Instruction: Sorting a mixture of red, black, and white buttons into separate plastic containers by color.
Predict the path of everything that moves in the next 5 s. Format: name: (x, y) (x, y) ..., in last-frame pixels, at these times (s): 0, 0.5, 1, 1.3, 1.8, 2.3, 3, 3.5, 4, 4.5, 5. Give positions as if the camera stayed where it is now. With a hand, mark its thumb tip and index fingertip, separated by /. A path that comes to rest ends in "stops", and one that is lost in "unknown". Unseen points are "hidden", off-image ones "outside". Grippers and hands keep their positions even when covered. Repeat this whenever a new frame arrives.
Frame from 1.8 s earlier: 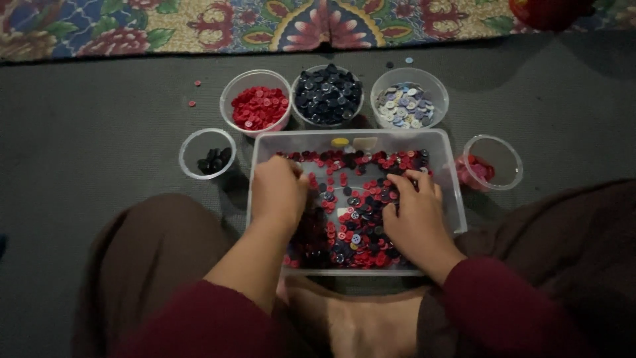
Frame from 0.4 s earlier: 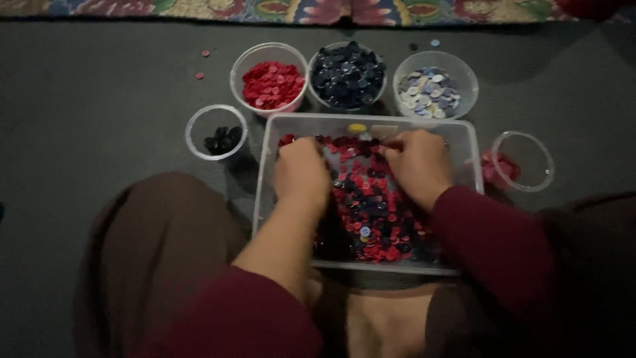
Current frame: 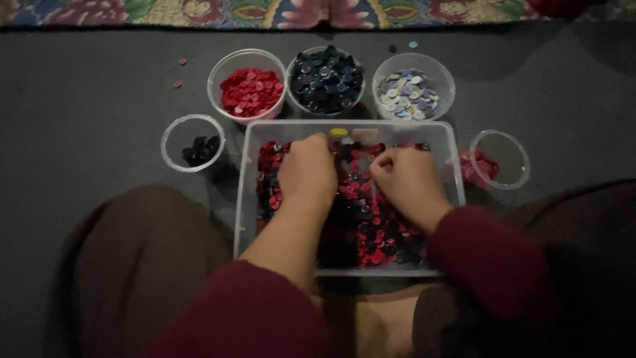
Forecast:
small pale grey button: hidden (430, 169) (393, 148) (383, 154) (391, 175) (412, 114) hidden hidden hidden hidden hidden
left hand: (322, 156)/(324, 155) (372, 127)/(367, 125) (340, 152)/(339, 147) (325, 159)/(324, 154) (318, 162)/(322, 163) (331, 163)/(322, 161) (330, 175)/(325, 171) (327, 187)/(330, 189) (376, 183)/(353, 181) (377, 161)/(356, 151) (338, 238)/(321, 211)
right hand: (377, 168)/(378, 171) (443, 108)/(437, 89) (398, 154)/(401, 149) (388, 157)/(394, 152) (398, 179)/(387, 181) (408, 133)/(399, 132) (410, 190)/(389, 182) (386, 205)/(383, 187) (382, 196)/(383, 186) (385, 201)/(389, 193) (389, 210)/(394, 202)

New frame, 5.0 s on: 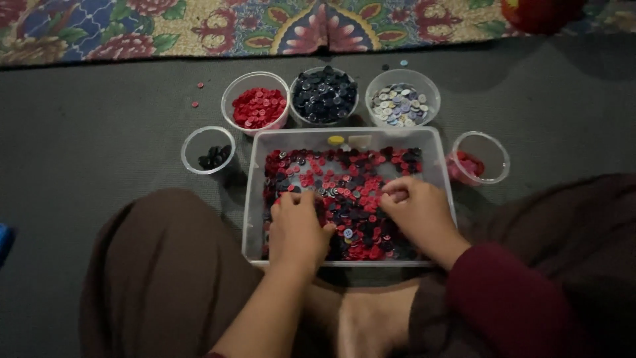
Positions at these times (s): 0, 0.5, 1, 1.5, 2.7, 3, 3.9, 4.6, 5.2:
pile of mixed red and black buttons: (346, 204) (346, 204) (344, 208) (341, 190) (348, 193) stops
left hand: (333, 229)/(318, 205) (324, 226)/(320, 214) (338, 248)/(295, 210) (348, 221)/(338, 204) (325, 184)/(321, 176) (328, 161)/(318, 158) (320, 173)/(315, 162) (321, 179)/(318, 174) (339, 179)/(339, 180)
right hand: (381, 204)/(385, 197) (398, 89)/(402, 67) (375, 257)/(383, 230) (350, 224)/(363, 204) (394, 211)/(377, 188) (392, 207)/(376, 188) (342, 151)/(339, 147) (334, 171)/(331, 164) (371, 152)/(368, 160)

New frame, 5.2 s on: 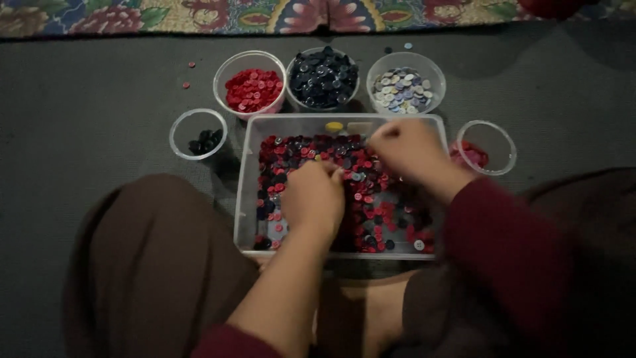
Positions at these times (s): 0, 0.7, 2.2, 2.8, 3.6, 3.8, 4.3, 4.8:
pile of mixed red and black buttons: (353, 189) (348, 188) (341, 175) stops
left hand: (340, 175)/(339, 175) (326, 193)/(327, 185) (300, 181)/(300, 168) (336, 179)/(334, 168) (312, 172)/(316, 166) (309, 161)/(309, 155) (318, 142)/(320, 139) (319, 164)/(322, 168)
right hand: (374, 146)/(371, 155) (382, 197)/(359, 186) (400, 186)/(378, 161) (377, 187)/(369, 175) (340, 178)/(349, 162) (343, 178)/(344, 165) (367, 164)/(367, 155) (377, 170)/(376, 166)

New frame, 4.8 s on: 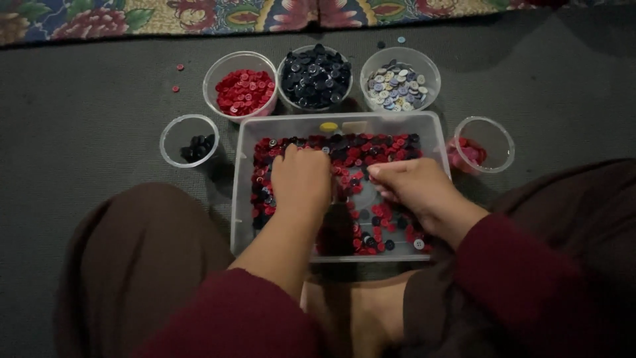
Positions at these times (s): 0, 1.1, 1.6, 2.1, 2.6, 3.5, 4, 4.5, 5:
pile of mixed red and black buttons: (346, 174) (346, 174) (346, 174) (346, 174) (346, 174) (346, 174) (333, 186) (336, 180) (342, 186)
left hand: (315, 168)/(318, 172) (287, 126)/(283, 119) (319, 173)/(330, 164) (327, 174)/(325, 171) (324, 194)/(330, 187) (330, 176)/(328, 171) (305, 212)/(286, 190) (367, 207)/(347, 191) (322, 197)/(321, 187)
right hand: (374, 173)/(373, 169) (374, 184)/(368, 168) (344, 187)/(343, 168) (352, 184)/(355, 177) (332, 146)/(344, 149) (372, 190)/(363, 179) (405, 193)/(390, 184) (361, 214)/(347, 201) (387, 194)/(380, 181)

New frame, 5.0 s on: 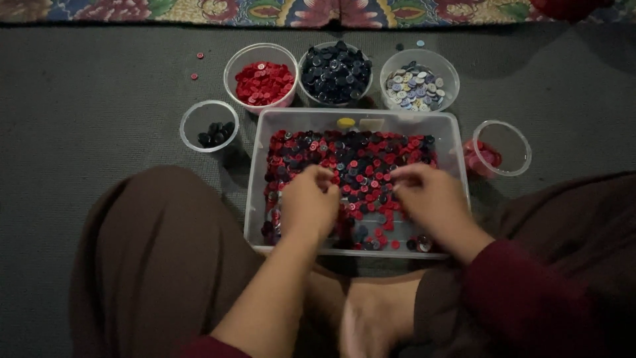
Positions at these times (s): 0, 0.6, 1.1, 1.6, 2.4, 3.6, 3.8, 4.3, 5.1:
left hand: (332, 191)/(331, 181) (368, 203)/(332, 167) (314, 171)/(313, 167) (306, 162)/(307, 164) (317, 175)/(323, 178) (317, 174)/(323, 172) (328, 186)/(334, 186) (341, 166)/(350, 155) (327, 167)/(324, 163)
right hand: (396, 192)/(390, 179) (379, 200)/(368, 193) (385, 197)/(378, 188) (335, 180)/(330, 168) (346, 183)/(344, 174) (365, 150)/(364, 140) (373, 192)/(368, 181) (365, 172)/(359, 155) (366, 161)/(369, 159)

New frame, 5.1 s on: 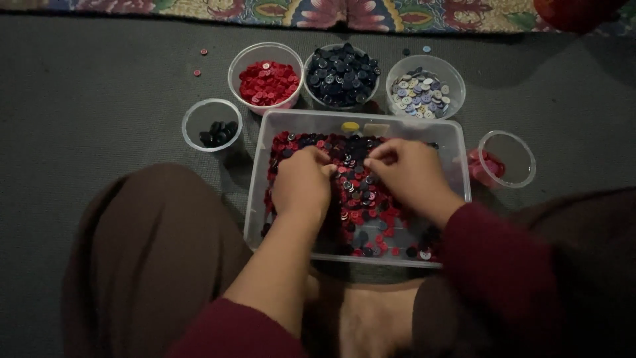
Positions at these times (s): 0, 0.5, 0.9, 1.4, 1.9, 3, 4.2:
left hand: (331, 170)/(327, 166) (329, 131)/(323, 135) (343, 133)/(341, 133) (356, 157)/(355, 141) (352, 148)/(349, 145) (329, 157)/(326, 154) (331, 155)/(332, 151)
right hand: (370, 165)/(374, 164) (378, 119)/(383, 113) (385, 174)/(384, 162) (379, 170)/(379, 159) (388, 166)/(387, 158) (392, 140)/(391, 140) (360, 151)/(360, 146)

